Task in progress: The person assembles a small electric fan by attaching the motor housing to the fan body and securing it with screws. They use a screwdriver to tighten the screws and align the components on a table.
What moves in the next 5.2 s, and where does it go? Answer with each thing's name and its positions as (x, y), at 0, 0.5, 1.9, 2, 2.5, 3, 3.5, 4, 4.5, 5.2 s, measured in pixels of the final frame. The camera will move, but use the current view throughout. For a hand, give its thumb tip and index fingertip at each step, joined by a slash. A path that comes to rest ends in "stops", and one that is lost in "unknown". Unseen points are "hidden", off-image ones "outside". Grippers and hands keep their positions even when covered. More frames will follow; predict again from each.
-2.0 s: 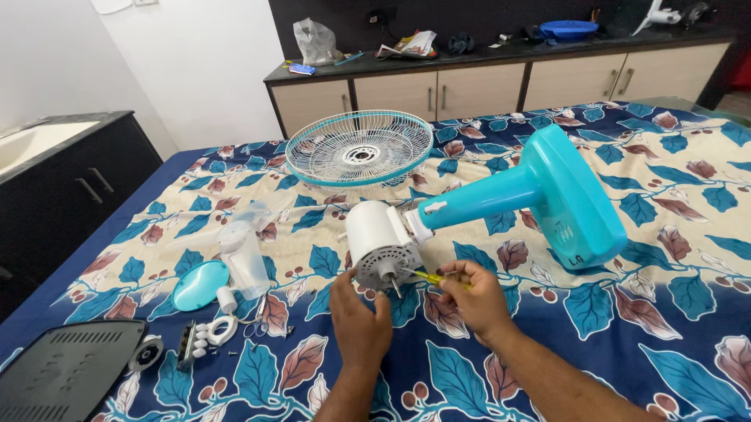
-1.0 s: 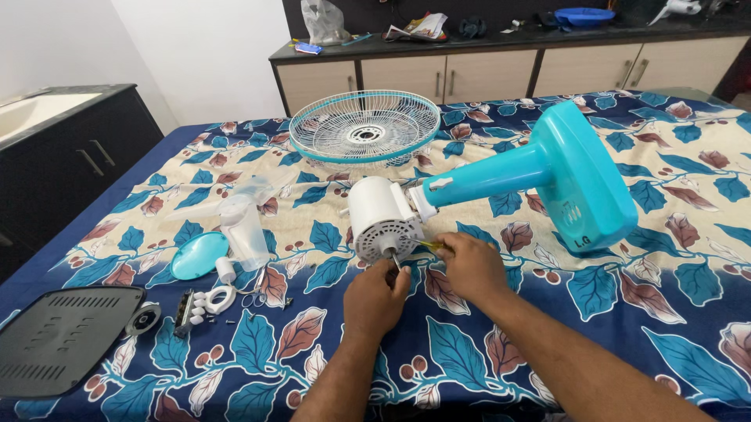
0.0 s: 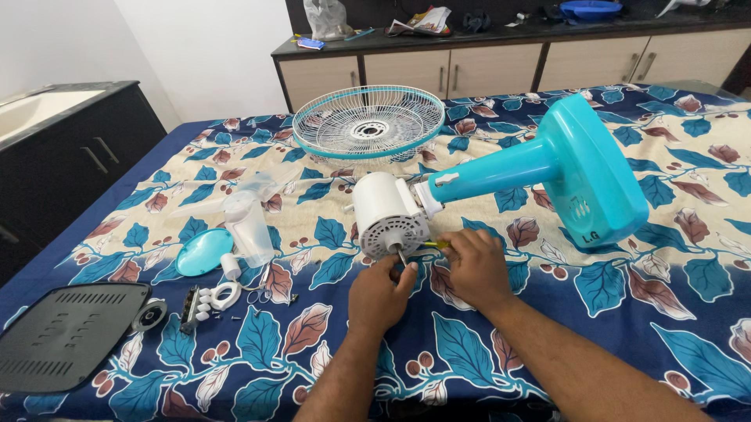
yellow screwdriver: (438, 244) (437, 244) (459, 234) (459, 234) (455, 242) (426, 296) (418, 306) (311, 310) (319, 312) (287, 292)
left hand: (414, 266)/(403, 269) (415, 266)/(403, 268) (400, 237)/(401, 239) (401, 236)/(402, 237) (340, 263)/(333, 262) (275, 300)/(270, 297) (275, 304)/(266, 295) (255, 308)/(258, 297) (294, 323)/(286, 308) (253, 299)/(251, 307)
right hand: (443, 253)/(439, 241) (439, 252)/(438, 239) (459, 238)/(461, 227) (459, 238)/(461, 227) (444, 248)/(454, 239) (421, 310)/(423, 290) (418, 319)/(415, 302) (310, 321)/(306, 305) (326, 273)/(314, 254) (327, 276)/(325, 273)

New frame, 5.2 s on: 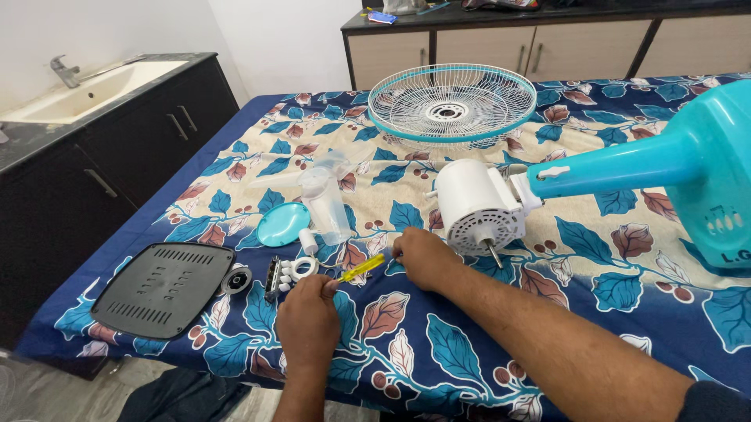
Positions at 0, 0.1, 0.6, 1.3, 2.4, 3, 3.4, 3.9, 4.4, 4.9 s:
turquoise fan body with white motor housing: (627, 165) (627, 165) (627, 165) (627, 165) (619, 164) (604, 137) stops
yellow screwdriver: (356, 272) (348, 269) (345, 272) (341, 261) (345, 273) stops
left hand: (333, 278)/(329, 284) (329, 280)/(326, 289) (341, 284)/(330, 292) (359, 270)/(341, 266) (462, 203)/(465, 211) (469, 188)/(476, 193) (469, 201)/(477, 205) (468, 194)/(477, 205) (473, 192)/(480, 206) (474, 193)/(483, 208)
right hand: (399, 262)/(397, 258) (398, 262)/(398, 259) (413, 291)/(412, 287) (532, 245)/(534, 239) (548, 234)/(532, 228) (477, 191)/(472, 149) (475, 193)/(477, 144) (479, 191)/(481, 145) (479, 195)/(485, 144) (525, 167)/(515, 132)

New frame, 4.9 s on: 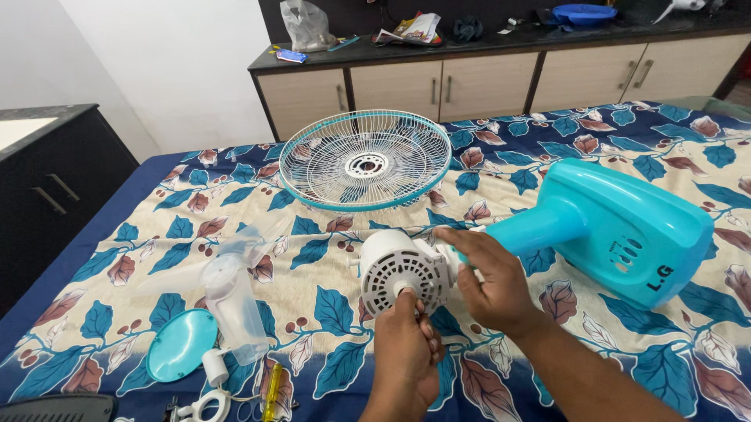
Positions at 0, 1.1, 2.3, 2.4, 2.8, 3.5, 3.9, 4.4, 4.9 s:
right hand: (457, 264)/(440, 230) (413, 278)/(407, 269) (406, 285)/(407, 275) (406, 285)/(409, 274) (403, 286)/(406, 274) (407, 286)/(411, 276) (414, 288)/(419, 278) (420, 279)/(407, 273) (413, 280)/(414, 272)

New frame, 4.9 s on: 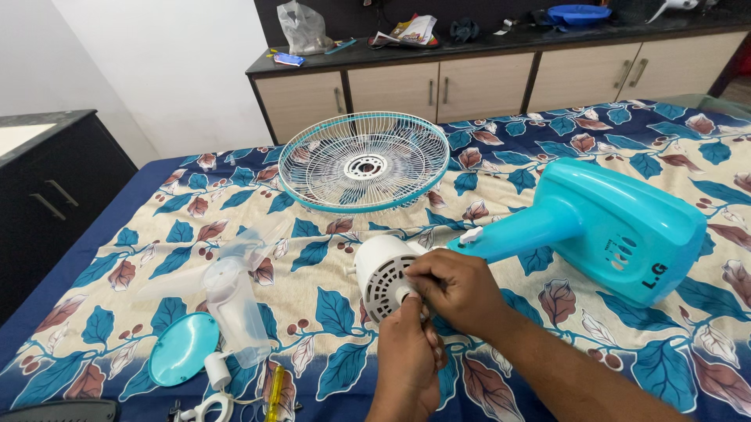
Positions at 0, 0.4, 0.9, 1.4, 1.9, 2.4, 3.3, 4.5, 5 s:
left hand: (414, 298)/(429, 315) (411, 298)/(428, 315) (414, 297)/(430, 315) (414, 297)/(430, 317) (416, 299)/(430, 319) (414, 301)/(433, 321) (420, 312)/(435, 336) (418, 317)/(433, 343) (410, 329)/(426, 345)
right hand: (413, 280)/(414, 272) (407, 281)/(406, 270) (406, 286)/(407, 276) (407, 281)/(410, 264) (410, 284)/(413, 265) (410, 287)/(414, 266) (410, 295)/(400, 266) (410, 294)/(405, 269) outside

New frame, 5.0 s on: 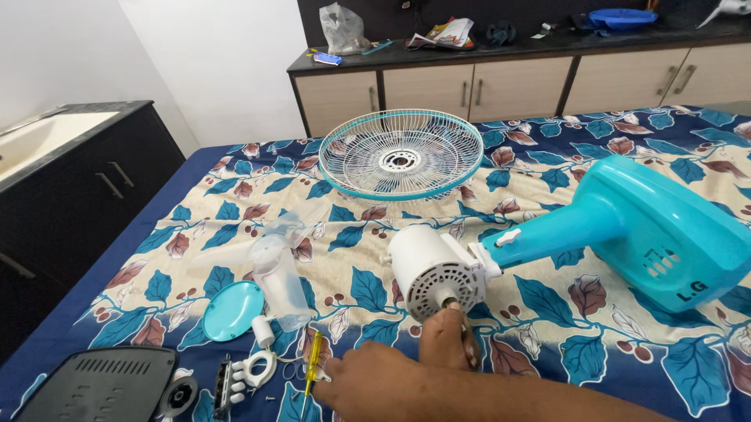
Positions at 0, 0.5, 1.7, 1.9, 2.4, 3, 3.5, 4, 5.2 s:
turquoise fan body with white motor housing: (568, 226) (560, 229) (573, 244) (573, 248) stops
yellow screwdriver: (311, 367) (310, 359) (476, 333) (472, 351) (456, 325) (469, 332) (467, 332) (471, 329) (458, 319)
left hand: (439, 309)/(453, 325) (446, 314)/(459, 335) (444, 323)/(454, 351) (447, 323)/(460, 345) (449, 325)/(461, 346) (451, 323)/(463, 346) (453, 322)/(463, 346) (453, 324)/(464, 346) (457, 329)/(472, 348)
right hand: (348, 410)/(338, 395) (321, 420)/(321, 410) (473, 346)/(468, 309) (469, 356)/(461, 335) (468, 347)/(465, 332) (469, 344)/(477, 328) (461, 326)/(464, 334) (472, 317)/(462, 326) (466, 333)/(475, 331)

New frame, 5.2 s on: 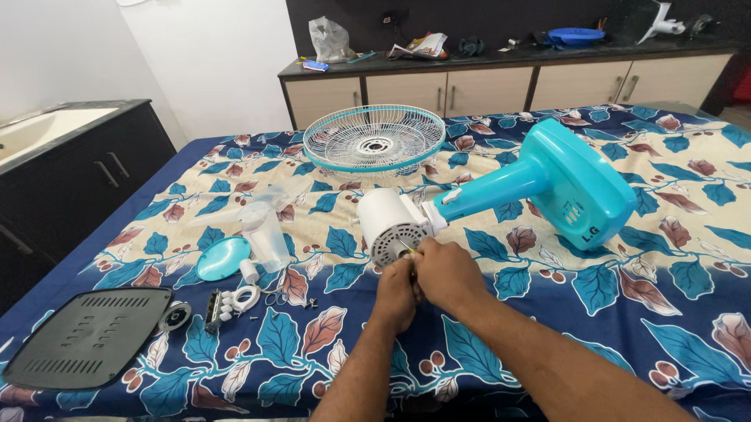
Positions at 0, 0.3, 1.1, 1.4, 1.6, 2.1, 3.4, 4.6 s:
turquoise fan body with white motor housing: (500, 188) (504, 185) (502, 186) (501, 185) (501, 186) (503, 187) (489, 171) (486, 170)
yellow screwdriver: (412, 252) (417, 256) (413, 260) (407, 260) (420, 277) (415, 272) (437, 252) (437, 238)
left hand: (410, 258)/(421, 271) (417, 260)/(422, 270) (410, 268)/(418, 272) (409, 269)/(416, 277) (408, 273)/(416, 274) (435, 297)/(411, 274) (396, 284)/(386, 251) (396, 285)/(388, 249)
right hand: (415, 256)/(424, 258) (419, 246)/(416, 257) (410, 263)/(420, 264) (405, 259)/(407, 271) (409, 253)/(409, 265) (415, 252)/(409, 264) (439, 241)/(437, 254) (441, 245)/(448, 244)

